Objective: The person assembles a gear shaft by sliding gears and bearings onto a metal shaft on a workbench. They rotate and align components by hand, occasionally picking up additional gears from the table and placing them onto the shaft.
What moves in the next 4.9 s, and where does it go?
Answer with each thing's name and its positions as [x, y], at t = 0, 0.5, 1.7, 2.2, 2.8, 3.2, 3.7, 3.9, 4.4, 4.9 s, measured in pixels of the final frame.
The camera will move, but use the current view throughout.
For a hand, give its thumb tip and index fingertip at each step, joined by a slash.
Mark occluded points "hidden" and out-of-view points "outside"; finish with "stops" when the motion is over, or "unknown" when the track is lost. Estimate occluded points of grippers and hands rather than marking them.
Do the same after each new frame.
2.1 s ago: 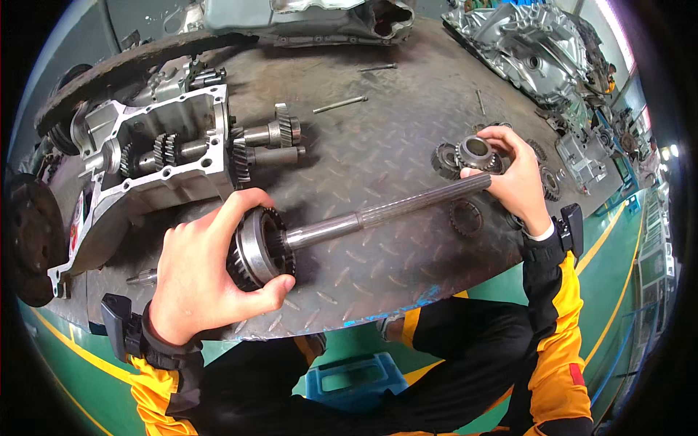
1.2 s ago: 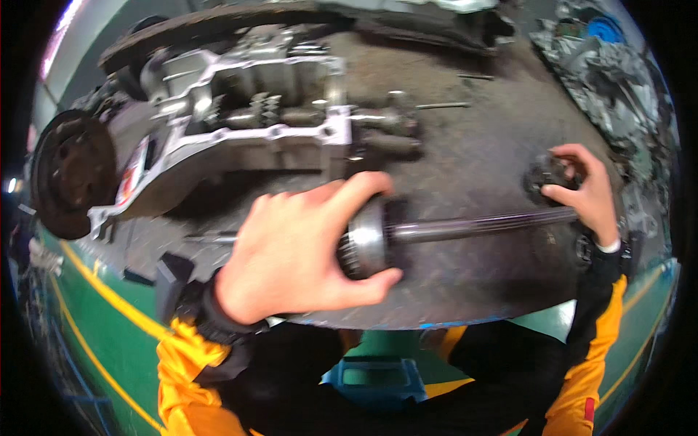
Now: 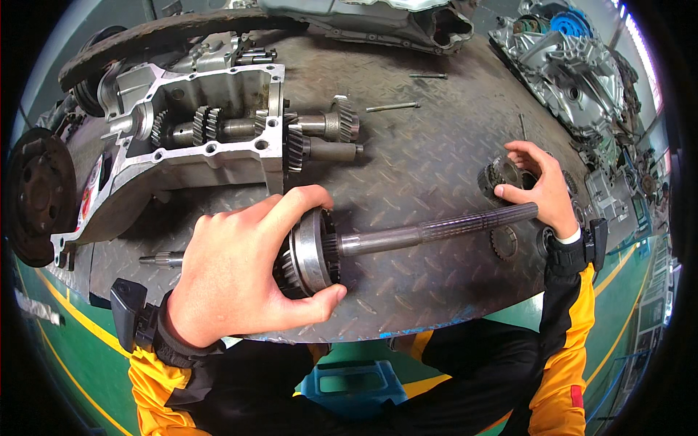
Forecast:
splined steel shaft with gears and bearing: [350, 244] [352, 243] [350, 244] [356, 243] [356, 241] [345, 244] [340, 242] [335, 242] stops
left hand: [330, 287]/[320, 208] [325, 289]/[316, 206] [326, 288]/[314, 205] [332, 283]/[320, 207] [333, 282]/[319, 208] [328, 290]/[321, 201] [319, 290]/[307, 205] [317, 289]/[303, 204] stops
right hand: [502, 189]/[508, 150] [508, 187]/[507, 147] [504, 183]/[504, 149] [504, 180]/[503, 149] [502, 180]/[502, 150] [493, 184]/[496, 157] [491, 186]/[492, 156] stops

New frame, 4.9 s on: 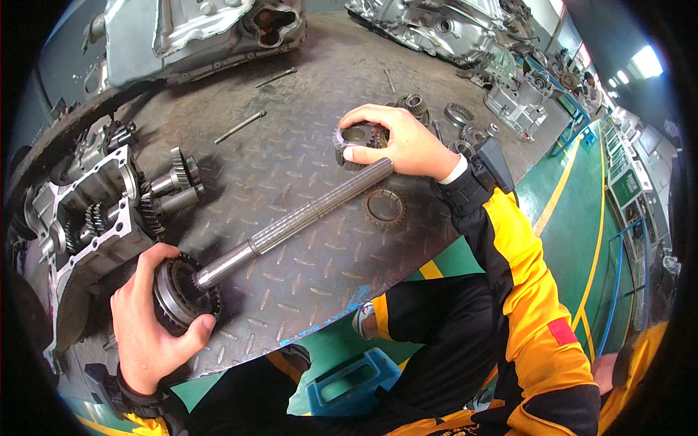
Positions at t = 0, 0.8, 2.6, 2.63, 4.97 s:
splined steel shaft with gears and bearing: [208, 277] [211, 276] [220, 271] [221, 271] [222, 254]
left hand: [211, 321]/[170, 256] [216, 321]/[176, 256] [215, 318]/[180, 248] [215, 318]/[180, 248] [199, 236]/[202, 218]
right hand: [350, 156]/[346, 128] [354, 132]/[350, 109] [368, 190]/[365, 169] [368, 194]/[366, 175] unknown

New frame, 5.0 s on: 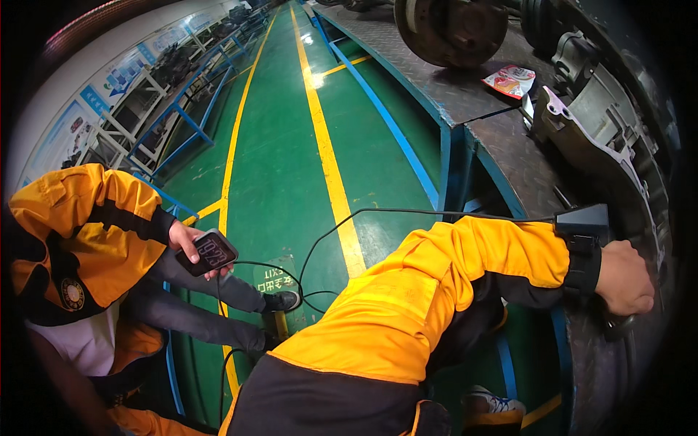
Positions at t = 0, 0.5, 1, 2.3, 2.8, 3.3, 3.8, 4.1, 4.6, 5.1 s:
splined steel shaft with gears and bearing: [619, 327] [612, 342] [618, 330] [603, 322] [623, 323] [619, 329] [613, 332] [610, 331] [612, 331] [608, 335]
left hand: [639, 318]/[636, 303] [624, 336]/[651, 287] [604, 337]/[636, 281] [646, 213]/[637, 224] [577, 229]/[593, 213] [569, 225]/[591, 206] [557, 223]/[578, 204] [556, 219]/[576, 201] [557, 223]/[570, 205] [559, 224]/[568, 212]

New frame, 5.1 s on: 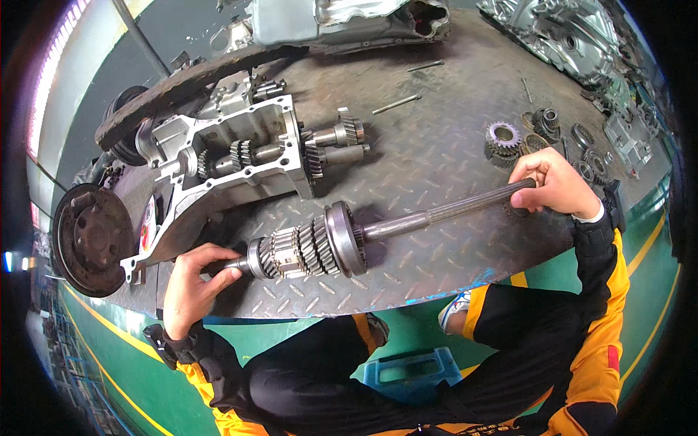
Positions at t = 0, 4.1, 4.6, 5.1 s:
splined steel shaft with gears and bearing: [373, 232] [364, 210] [368, 210] [391, 218]
left hand: [238, 275]/[234, 257] [282, 231]/[266, 224] [281, 232]/[266, 225] [271, 261]/[255, 243]

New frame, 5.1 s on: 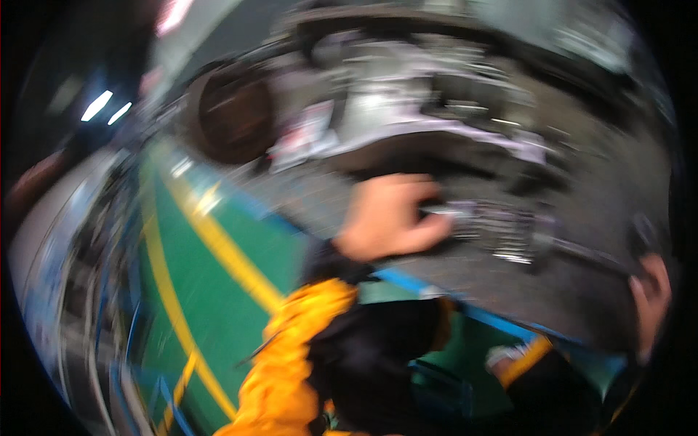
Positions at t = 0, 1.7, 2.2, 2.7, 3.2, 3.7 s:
splined steel shaft with gears and bearing: [556, 246] [567, 244] [559, 242] [525, 229] [541, 244] [550, 245]
right hand: [633, 282]/[641, 260] [619, 272]/[629, 252] [620, 273]/[629, 252] [624, 276]/[629, 257] [631, 276]/[634, 274] [632, 286]/[640, 272]

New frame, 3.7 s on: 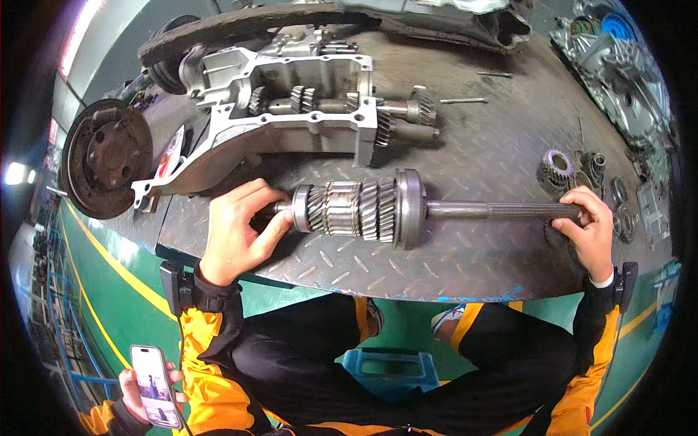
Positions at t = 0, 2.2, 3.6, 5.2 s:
splined steel shaft with gears and bearing: [434, 209] [400, 198] [424, 162] [435, 197]
left hand: [289, 219]/[278, 203] [263, 203]/[254, 195] [298, 178]/[293, 158] unknown
right hand: [558, 222]/[563, 206] [550, 178]/[541, 214] [554, 177]/[555, 154] [529, 197]/[532, 175]

